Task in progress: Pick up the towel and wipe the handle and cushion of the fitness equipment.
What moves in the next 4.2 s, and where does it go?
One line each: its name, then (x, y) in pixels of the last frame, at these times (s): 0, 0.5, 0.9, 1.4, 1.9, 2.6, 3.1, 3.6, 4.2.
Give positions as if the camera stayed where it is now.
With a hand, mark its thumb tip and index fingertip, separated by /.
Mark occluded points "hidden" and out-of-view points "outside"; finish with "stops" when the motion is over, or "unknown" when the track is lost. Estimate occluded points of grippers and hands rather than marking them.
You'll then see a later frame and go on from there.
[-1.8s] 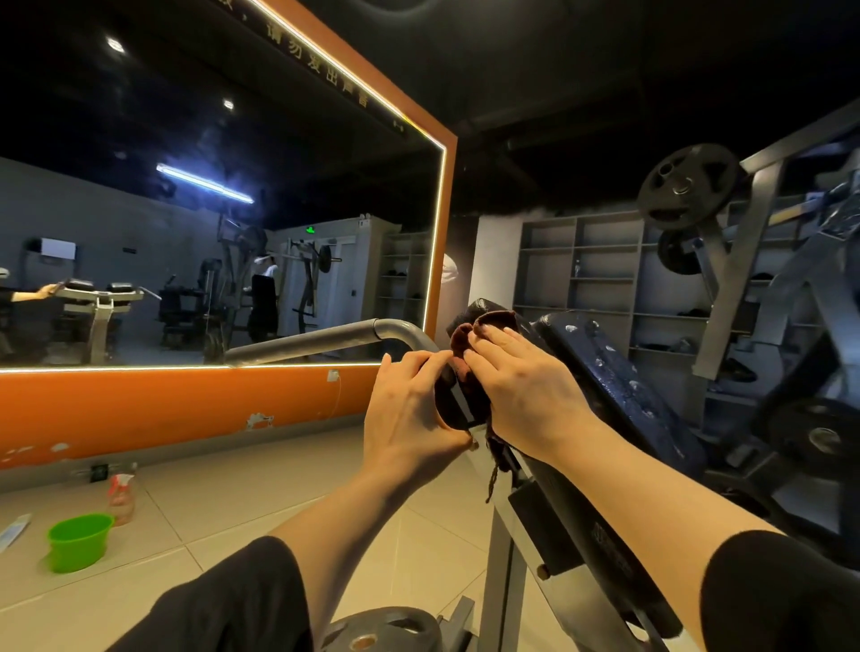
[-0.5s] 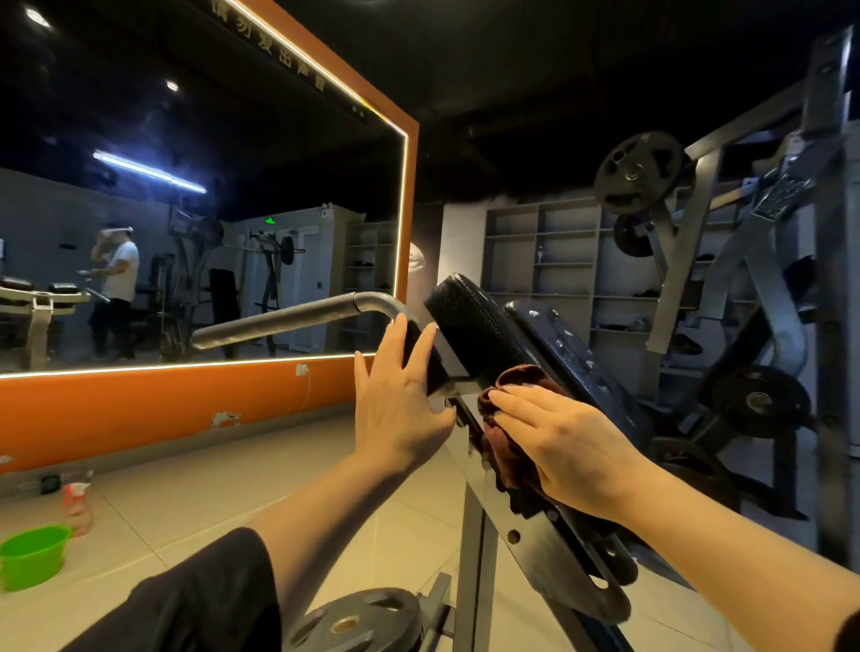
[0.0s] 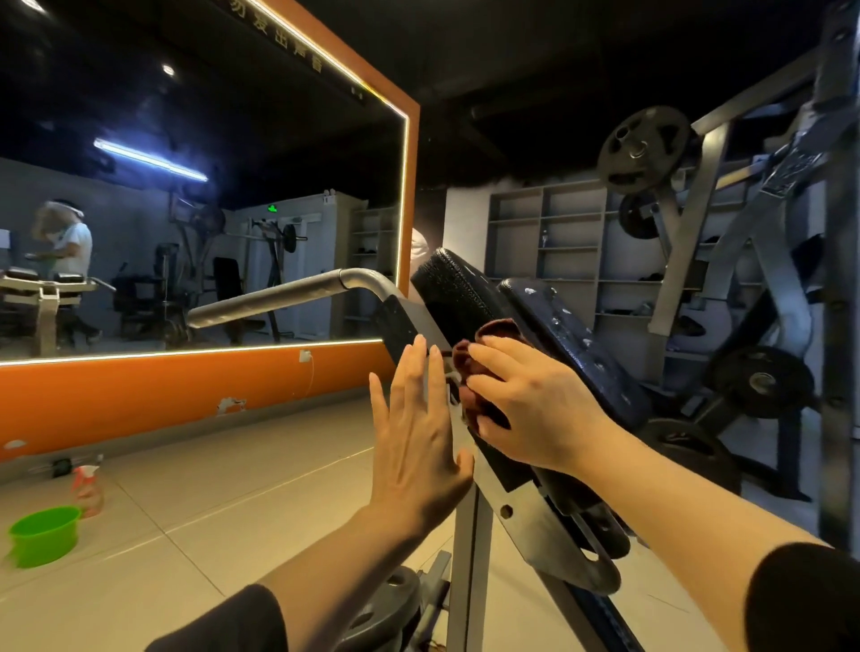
dark reddish-brown towel: (484, 366) (489, 392) (502, 413) (528, 429) (578, 505) (470, 363) (535, 468) (532, 443) (530, 397)
left hand: (468, 443)/(434, 348) (484, 464)/(444, 360) (476, 472)/(449, 366) (522, 482)/(489, 373) (526, 487)/(496, 384) (457, 434)/(433, 344) (509, 473)/(494, 392) (490, 469)/(488, 388) (467, 427)/(456, 353)
right hand: (475, 415)/(474, 394) (490, 380)/(484, 353) (504, 438)/(494, 410) (514, 411)/(495, 376) (596, 523)/(561, 474) (467, 359)/(457, 325) (546, 488)/(523, 442) (537, 425)/(521, 393) (530, 384)/(516, 357)

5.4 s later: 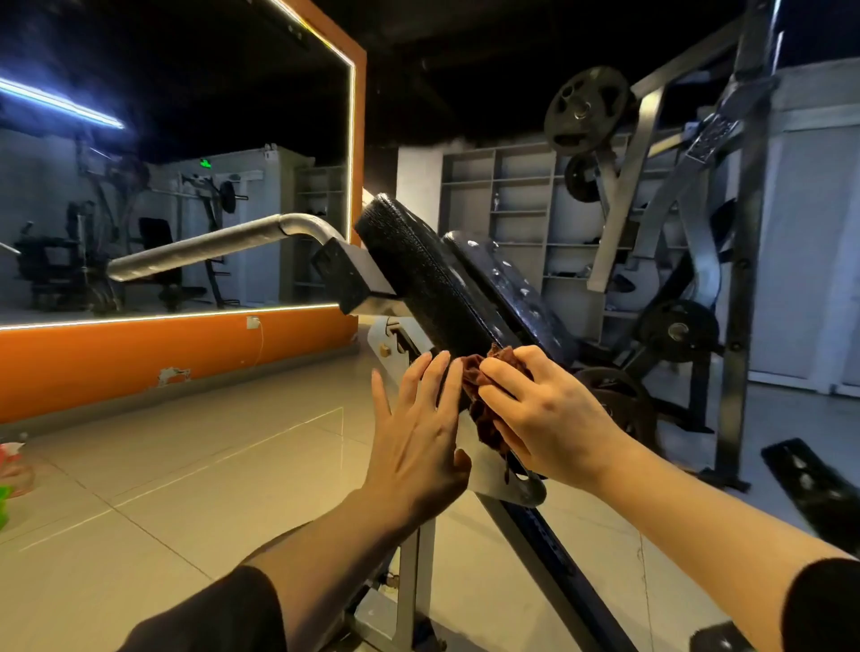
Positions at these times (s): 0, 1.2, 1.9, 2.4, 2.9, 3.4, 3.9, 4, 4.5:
dark reddish-brown towel: (489, 393) (355, 224) (226, 201) (169, 262) (248, 242) (245, 250) (199, 251) (210, 250) (194, 257)
left hand: (473, 437)/(461, 345) (367, 299)/(332, 231) (256, 261)/(207, 159) (162, 290)/(146, 233) (251, 274)/(234, 215) (256, 267)/(235, 224) (201, 265)/(191, 232) (207, 261)/(200, 228) (194, 283)/(184, 245)
right hand: (493, 427)/(482, 390) (373, 246)/(362, 218) (220, 243)/(217, 183) (203, 216)/(197, 193) (262, 252)/(248, 217) (266, 262)/(229, 210) (285, 273)/(252, 223) (281, 273)/(249, 227) (240, 270)/(217, 235)

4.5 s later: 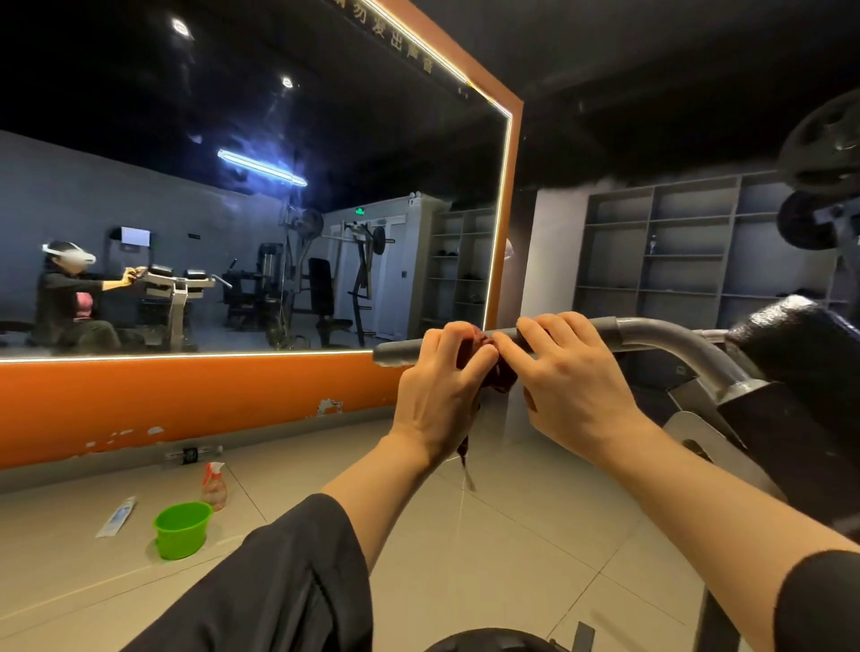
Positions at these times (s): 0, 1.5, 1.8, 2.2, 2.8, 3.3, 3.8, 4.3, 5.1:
dark reddish-brown towel: (486, 360) (383, 376) (376, 385) (395, 386) (416, 383) (447, 381) (475, 384) (491, 367) (569, 360)
left hand: (477, 389)/(483, 348) (394, 400)/(382, 366) (390, 395)/(384, 377) (394, 413)/(396, 374) (420, 406)/(425, 377) (441, 417)/(442, 376) (458, 407)/(464, 369) (488, 396)/(485, 356) (568, 392)/(580, 342)
right hand: (535, 378)/(515, 334) (503, 374)/(500, 334) (502, 373)/(499, 334) (500, 373)/(499, 334) (499, 374)/(500, 333) (505, 382)/(501, 337) (518, 388)/(501, 345) (603, 360)/(566, 340) (596, 376)/(574, 355)

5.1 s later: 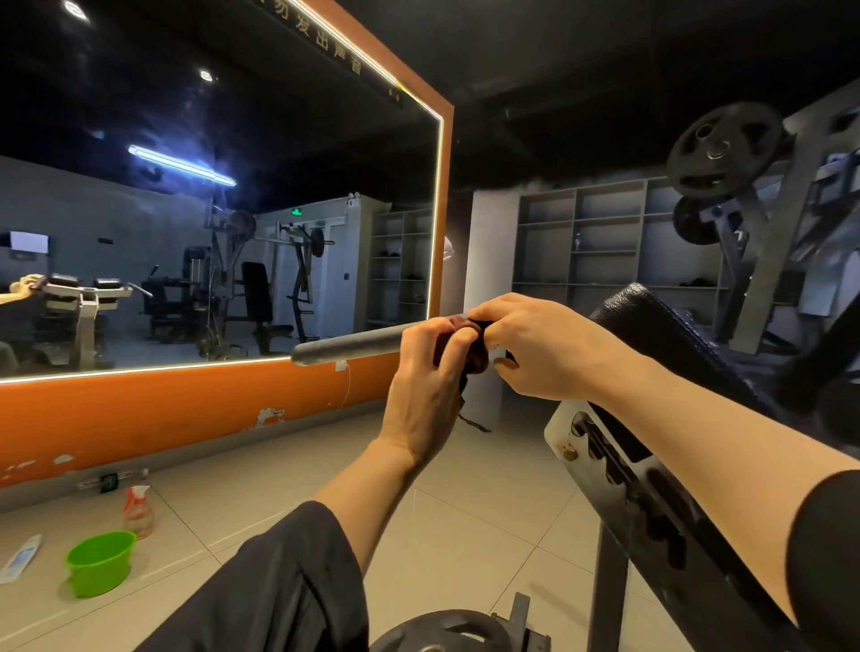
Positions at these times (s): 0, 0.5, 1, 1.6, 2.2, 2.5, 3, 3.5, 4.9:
dark reddish-brown towel: (465, 348) (471, 357) (422, 360) (316, 374) (298, 382) (329, 364) (406, 359) (486, 343) outside
left hand: (467, 376)/(470, 331) (458, 371)/(454, 339) (413, 375)/(414, 342) (310, 404)/(311, 364) (284, 400)/(291, 372) (324, 390)/(325, 362) (407, 382)/(402, 350) (489, 361)/(487, 328) (750, 359)/(737, 330)
right hand: (483, 360)/(467, 342) (483, 356)/(467, 337) (457, 366)/(444, 339) (381, 376)/(363, 337) (368, 378)/(348, 342) (369, 382)/(355, 349) (470, 353)/(463, 326) (518, 360)/(499, 307) outside

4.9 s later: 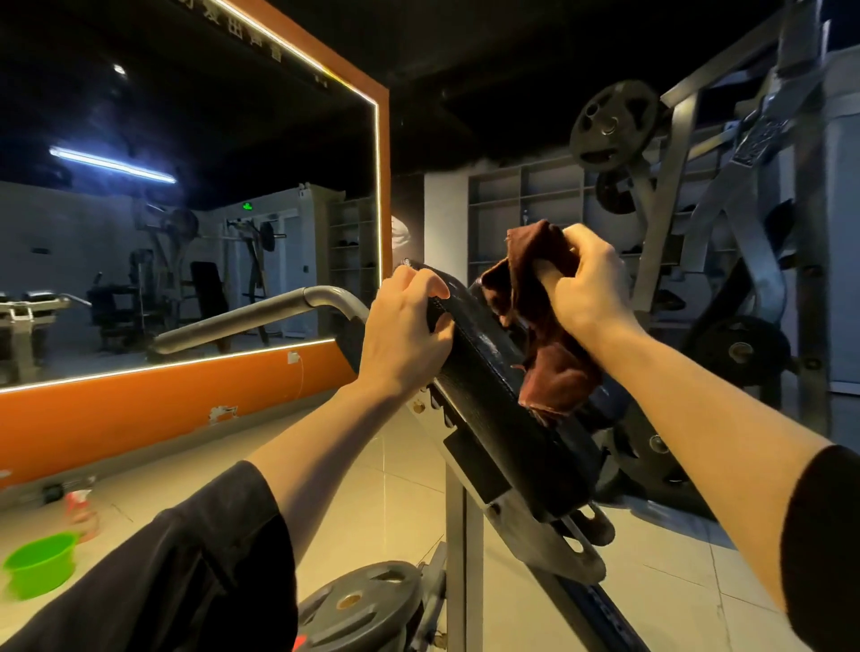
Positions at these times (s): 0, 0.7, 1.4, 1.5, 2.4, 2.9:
dark reddish-brown towel: (540, 317) (530, 310) (477, 285) (480, 282) (499, 285) (504, 307)
left hand: (449, 311)/(443, 290) (484, 308)/(474, 289) (465, 289)/(471, 293) (464, 290)/(471, 293) (465, 289)/(473, 294) (472, 296)/(480, 299)
right hand: (541, 262)/(546, 233) (537, 287)/(531, 261) (486, 315)/(465, 292) (479, 316)/(464, 289) (475, 324)/(462, 307) (515, 334)/(504, 322)

